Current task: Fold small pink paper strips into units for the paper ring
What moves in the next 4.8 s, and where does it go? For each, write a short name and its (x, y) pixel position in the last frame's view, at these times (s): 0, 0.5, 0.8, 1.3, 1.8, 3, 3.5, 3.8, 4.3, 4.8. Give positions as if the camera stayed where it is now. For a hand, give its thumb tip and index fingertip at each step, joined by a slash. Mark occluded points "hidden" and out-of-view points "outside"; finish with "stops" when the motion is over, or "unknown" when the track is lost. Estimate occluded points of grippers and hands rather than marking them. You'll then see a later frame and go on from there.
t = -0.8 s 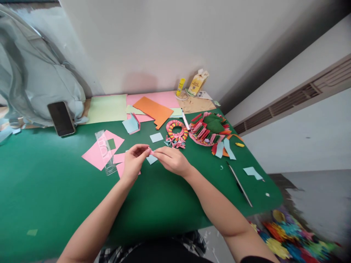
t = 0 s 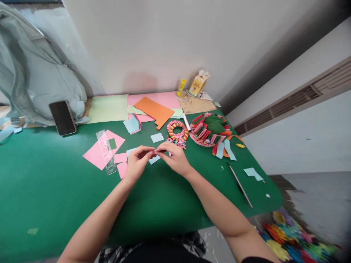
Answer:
small folded pink paper unit: (155, 152) (155, 152) (155, 150) (156, 152) (164, 142) (169, 140) (168, 140) (168, 140) hidden hidden
small pink paper strip: (140, 173) (140, 173) (140, 173) (140, 173) (140, 173) (140, 173) (138, 168) (138, 168) (154, 153) (155, 151)
left hand: (155, 151)/(155, 151) (156, 154)/(154, 148) (155, 152)/(150, 145) (156, 153)/(151, 147) (153, 153)/(150, 145) (129, 157)/(131, 146) (131, 169)/(136, 166) (131, 165)/(138, 163) (154, 155)/(149, 152) (152, 151)/(148, 150)
right hand: (156, 151)/(156, 154) (156, 150)/(156, 151) (158, 149)/(158, 151) (158, 150)/(159, 153) (167, 142)/(167, 145) (174, 140)/(170, 140) (172, 141)/(169, 141) (172, 142)/(168, 141) (156, 158)/(155, 149) (159, 151)/(162, 151)

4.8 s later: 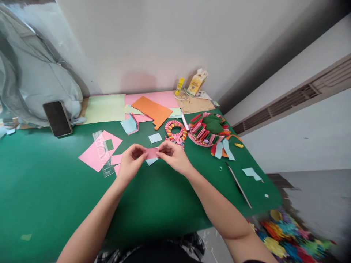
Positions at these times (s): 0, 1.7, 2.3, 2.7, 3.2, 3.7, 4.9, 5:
small pink paper strip: (152, 153) (163, 150) (159, 160) (156, 163) (156, 162) (155, 162) (150, 167) (154, 173)
clear plastic stencil ruler: (103, 153) (97, 155) (121, 144) (150, 163) (151, 165) stops
left hand: (149, 153)/(145, 152) (100, 153)/(99, 146) (123, 142)/(120, 135) (150, 163)/(152, 153) (150, 165)/(150, 151) (151, 171)/(149, 152) (146, 163)/(146, 160) (147, 165)/(147, 157)
right hand: (157, 153)/(159, 152) (165, 147)/(161, 142) (159, 154)/(153, 153) (157, 156)/(155, 157) (157, 156)/(155, 157) (156, 156)/(154, 158) (149, 168)/(142, 157) (151, 164)/(146, 154)

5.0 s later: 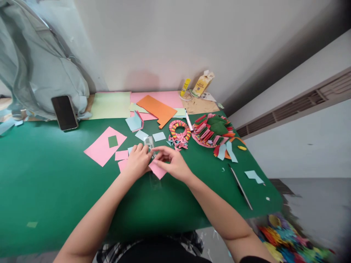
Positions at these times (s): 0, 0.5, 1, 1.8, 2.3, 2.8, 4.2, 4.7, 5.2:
small pink paper strip: (158, 169) (158, 150) (158, 152) (157, 148) (157, 150) (157, 150) (158, 151) (159, 150) (161, 149)
left hand: (150, 162)/(151, 154) (155, 152)/(156, 145) (157, 151)/(156, 148) (156, 148)/(155, 148) (156, 149)/(152, 153) (156, 148)/(152, 152) (157, 149)/(155, 150) stops
right hand: (155, 161)/(151, 151) (162, 150)/(163, 144) (160, 151)/(159, 149) (160, 152)/(158, 148) (160, 149)/(165, 152) (161, 148)/(166, 151) (161, 148)/(163, 146) stops

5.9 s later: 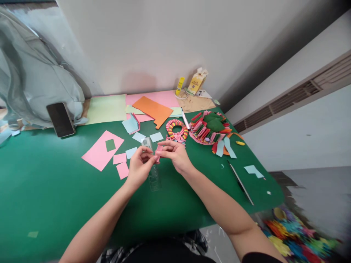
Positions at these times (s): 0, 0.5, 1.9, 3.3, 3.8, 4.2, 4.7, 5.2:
small pink paper strip: (158, 153) (158, 153) (176, 138) (155, 154) stops
left hand: (159, 155)/(151, 153) (160, 156)/(152, 155) (167, 167)/(161, 160) (156, 152)/(153, 151) (155, 152)/(154, 152) (154, 152)/(153, 153) stops
right hand: (156, 153)/(157, 144) (158, 152)/(161, 148) (176, 134)/(178, 130) (157, 153)/(156, 149) (157, 152)/(157, 152) (157, 153)/(157, 152) (157, 152)/(158, 153) (157, 154)/(159, 155)

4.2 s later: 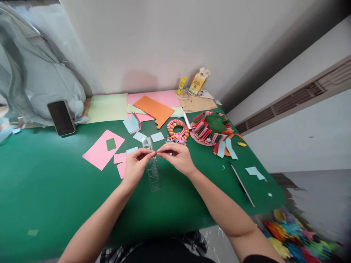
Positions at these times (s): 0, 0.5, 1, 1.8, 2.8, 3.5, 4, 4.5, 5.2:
left hand: (155, 152)/(154, 153) (156, 153)/(155, 153) (156, 152)/(155, 155) (156, 152)/(156, 154) (156, 153)/(156, 149) (160, 155)/(155, 155) stops

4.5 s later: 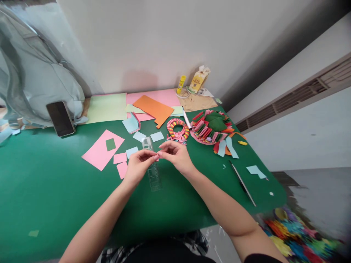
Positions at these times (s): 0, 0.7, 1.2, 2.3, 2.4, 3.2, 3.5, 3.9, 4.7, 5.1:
small pink paper strip: (158, 156) (158, 157) (158, 156) (154, 155) (155, 155) (150, 156) (148, 154) (149, 155) (153, 156) (154, 156)
left hand: (160, 156)/(157, 156) (161, 156)/(153, 157) (161, 157)/(153, 157) (156, 152)/(150, 151) (156, 153)/(150, 152) (152, 152)/(146, 150) (149, 150)/(143, 149) (151, 150)/(145, 150) (155, 153)/(149, 150) (154, 153)/(147, 149)
right hand: (157, 153)/(160, 149) (158, 153)/(160, 149) (157, 154)/(159, 149) (156, 154)/(157, 151) (156, 154)/(157, 152) (159, 154)/(153, 157) (156, 156)/(150, 157) (157, 157)/(150, 158) (155, 154)/(157, 156) (155, 153)/(156, 157)

